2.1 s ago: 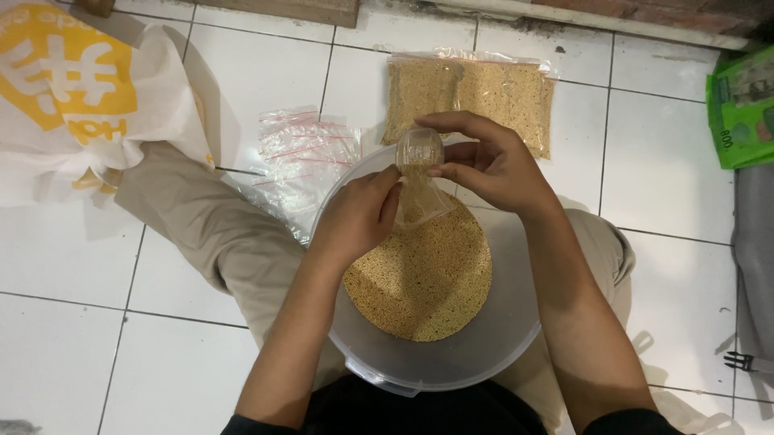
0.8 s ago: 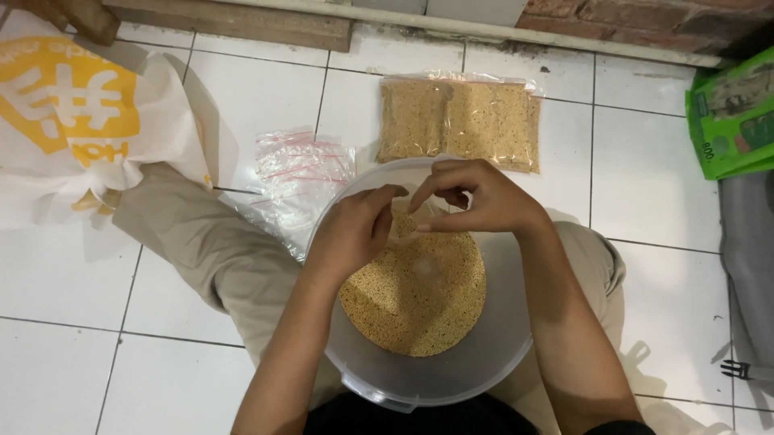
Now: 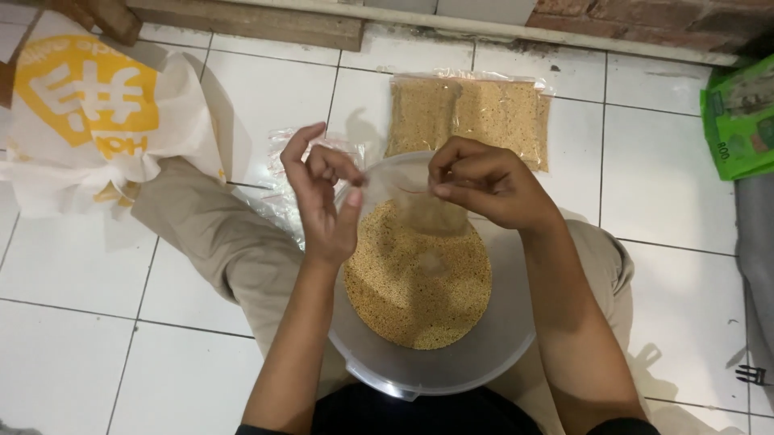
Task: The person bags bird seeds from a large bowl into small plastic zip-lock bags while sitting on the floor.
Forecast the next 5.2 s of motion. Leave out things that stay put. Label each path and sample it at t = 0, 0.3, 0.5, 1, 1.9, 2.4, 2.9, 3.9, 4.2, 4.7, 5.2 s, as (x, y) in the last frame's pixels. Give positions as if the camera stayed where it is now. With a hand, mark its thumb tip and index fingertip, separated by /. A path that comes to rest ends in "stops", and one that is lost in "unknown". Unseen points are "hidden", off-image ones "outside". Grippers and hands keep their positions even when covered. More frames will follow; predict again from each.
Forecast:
clear zip-lock seed bag: (429, 208) (464, 204) (471, 222) (460, 232) (435, 264) (441, 283) (456, 287) (531, 307) (480, 293) (446, 295) (469, 296)
left hand: (358, 186)/(316, 126) (457, 273)/(419, 140) (480, 271)/(479, 231) (440, 217)/(470, 215) (392, 250)/(405, 240) (443, 277)/(446, 268) (457, 267)/(458, 270) (415, 297)/(415, 258) (482, 321)/(497, 278) (455, 311)/(458, 301) (422, 296)/(414, 295)
right hand: (435, 194)/(457, 209) (486, 203)/(530, 215) (525, 199)/(565, 204) (523, 267)/(559, 137) (502, 255)/(492, 254) (473, 275)/(453, 270) (478, 276)/(465, 277) (619, 304)/(589, 295) (573, 244)/(564, 249) (487, 236)/(460, 238) (515, 250)/(500, 235)

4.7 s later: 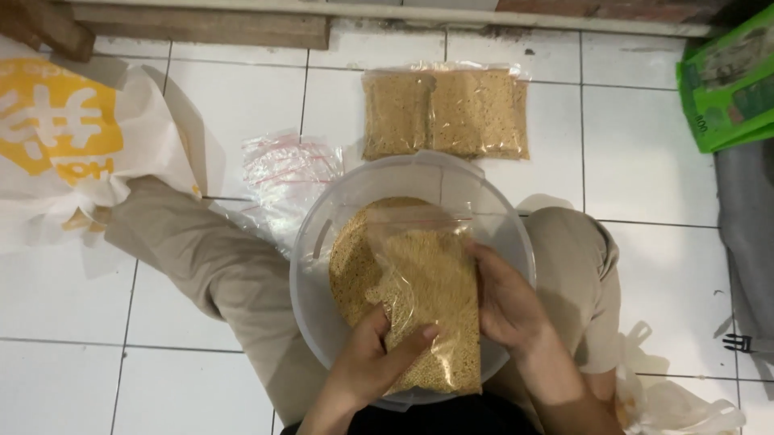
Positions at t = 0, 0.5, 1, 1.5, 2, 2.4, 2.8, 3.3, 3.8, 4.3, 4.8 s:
clear zip-lock seed bag: (429, 304) (454, 301) (444, 294) (431, 82) (402, 105) (394, 103) (394, 100) (399, 101) (396, 109) stops
clear zip-lock seed bag: hidden hidden hidden hidden hidden hidden hidden hidden hidden (303, 163) (284, 195)
left hand: (435, 327)/(439, 314) (404, 309)/(399, 304) (438, 317)/(443, 308) (420, 102)/(398, 63) (398, 116)/(384, 89) (400, 124)/(370, 84) (404, 119)/(380, 73) (420, 121)/(402, 70) (354, 154)/(328, 112) (329, 184)/(326, 166) (232, 206)/(245, 245)
right hand: (465, 243)/(438, 246) (493, 256)/(478, 240) (464, 270)/(448, 233) (450, 57)/(438, 33) (428, 95)/(428, 77) (403, 103)/(399, 74) (404, 99)/(407, 73) (419, 89)/(431, 68) (402, 137)/(384, 108) (423, 126)/(425, 105) (474, 185)/(465, 140)

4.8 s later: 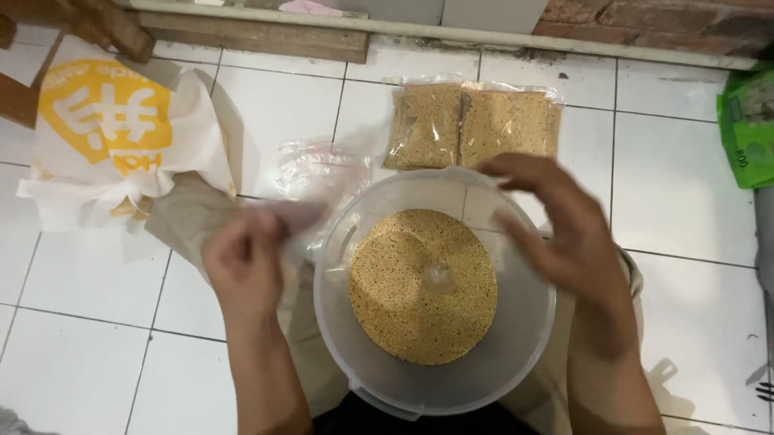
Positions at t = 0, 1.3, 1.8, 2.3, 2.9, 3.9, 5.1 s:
small clear plastic cup: (437, 279) (437, 279) hidden hidden hidden hidden (472, 275)
clear zip-lock seed bag: (312, 205) (426, 296) (427, 277) (418, 280) (398, 264) (393, 254) (431, 254)
left hand: (264, 213)/(271, 250) (440, 327)/(409, 345) (410, 313)/(391, 338) (391, 287)/(403, 257) (359, 252)/(358, 220) (354, 252)/(368, 216) (412, 243)/(422, 228)
right hand: (496, 211)/(490, 167) (418, 338)/(443, 349) (447, 299)/(468, 317) (452, 297)/(433, 287) (457, 280)/(448, 269) (438, 275)/(432, 266) (468, 280)/(457, 257)

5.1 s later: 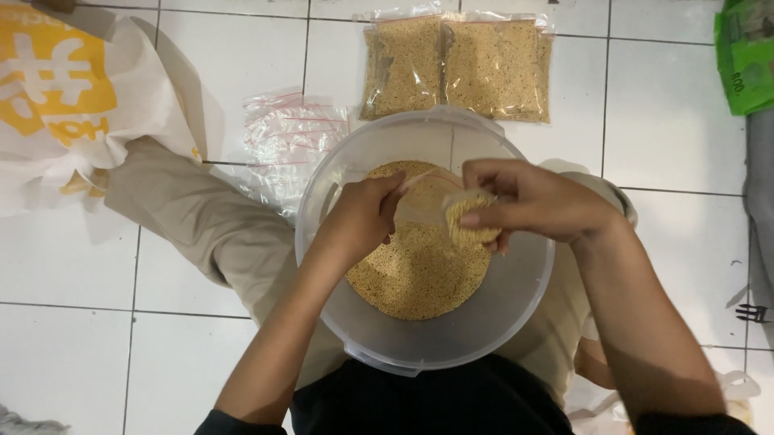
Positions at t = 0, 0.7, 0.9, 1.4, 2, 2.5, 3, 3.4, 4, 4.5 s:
small clear plastic cup: (469, 219) (459, 158) (463, 160) (473, 154) (453, 140) (455, 144) (457, 147) (455, 147) (450, 161) (435, 170)
left hand: (402, 189)/(411, 173) (408, 185)/(409, 181) (407, 186)/(410, 184) (413, 177)/(415, 176) (400, 171)/(400, 163) (403, 170)/(405, 160) (399, 174)/(405, 161) stops
right hand: (466, 223)/(451, 201) (450, 169)/(475, 159) (454, 169)/(477, 154) (460, 149)/(456, 120) (439, 144)/(431, 116) (443, 150)/(433, 122) (450, 142)/(437, 120) (445, 144)/(429, 118) (441, 158)/(416, 134) (422, 168)/(401, 156)

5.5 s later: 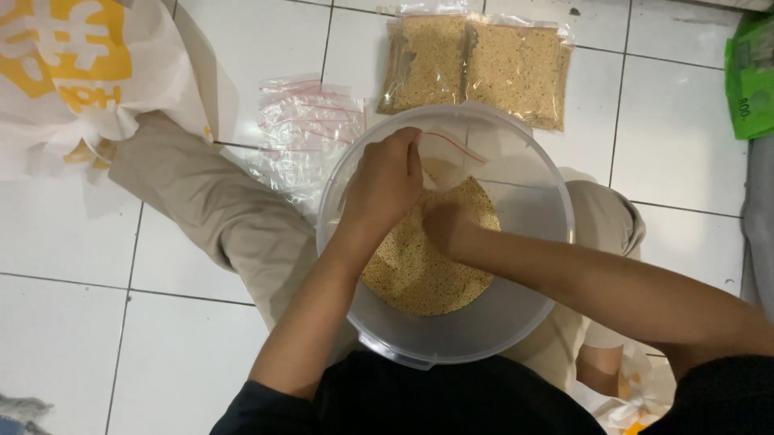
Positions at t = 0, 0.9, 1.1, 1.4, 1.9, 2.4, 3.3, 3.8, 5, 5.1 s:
small clear plastic cup: hidden (466, 256) (477, 200) (470, 143) (482, 130) (477, 131) (474, 118) (475, 118) (462, 130) (459, 133)
clear zip-lock seed bag: (447, 161) (451, 177) (440, 178) (448, 179) (449, 170) (448, 173) (450, 172) (450, 172) (445, 180) (445, 181)
left hand: (411, 142)/(416, 138) (429, 160)/(429, 163) (437, 157)/(433, 159) (431, 155)/(429, 155) (424, 151)/(422, 153) (422, 155)/(419, 156) (423, 152)/(421, 162) (423, 153)/(421, 164) (418, 160)/(416, 168) (417, 162)/(416, 170)
right hand: (452, 240)/(443, 230) (464, 254)/(429, 225) (478, 187)/(454, 163) (477, 134)/(473, 105) (498, 118)/(489, 94) (489, 124)/(485, 95) (478, 138)/(487, 91) (476, 137)/(488, 90) (465, 155)/(470, 125) (465, 156)/(466, 132)

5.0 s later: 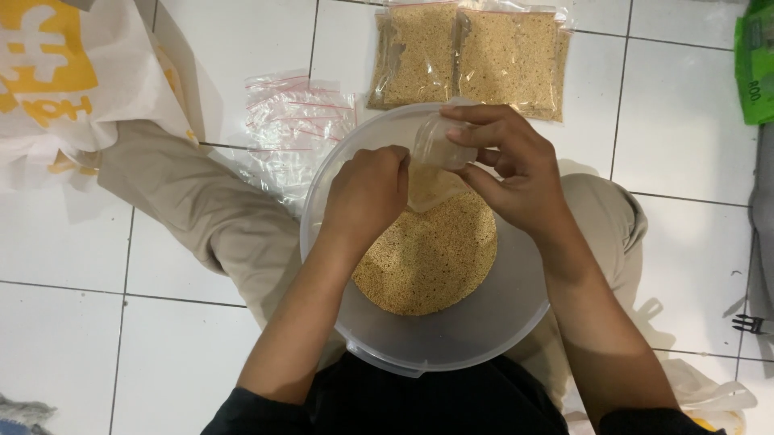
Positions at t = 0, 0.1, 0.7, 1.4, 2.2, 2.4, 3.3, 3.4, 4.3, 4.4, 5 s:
small clear plastic cup: (443, 141) (440, 144) (427, 284) (438, 227) (452, 152) (450, 149) (455, 133) (455, 133) (455, 126) (455, 125) (443, 136)
left hand: (402, 168)/(403, 175) (402, 170)/(402, 177) (396, 160)/(395, 162) (406, 182)/(416, 160) (407, 177)/(417, 157) (407, 176)/(418, 155) (405, 178)/(416, 154) (406, 179)/(417, 153) (404, 180)/(414, 155) (404, 180)/(414, 157) (404, 183)/(409, 167)
right hand: (448, 167)/(450, 136) (447, 167)/(445, 144) (435, 287)/(411, 266) (422, 285)/(396, 285) (462, 159)/(456, 124) (461, 159)/(458, 117) (465, 149)/(465, 109) (459, 151)/(462, 105) (460, 151)/(467, 100) (462, 150)/(469, 101) (450, 155)/(450, 120)

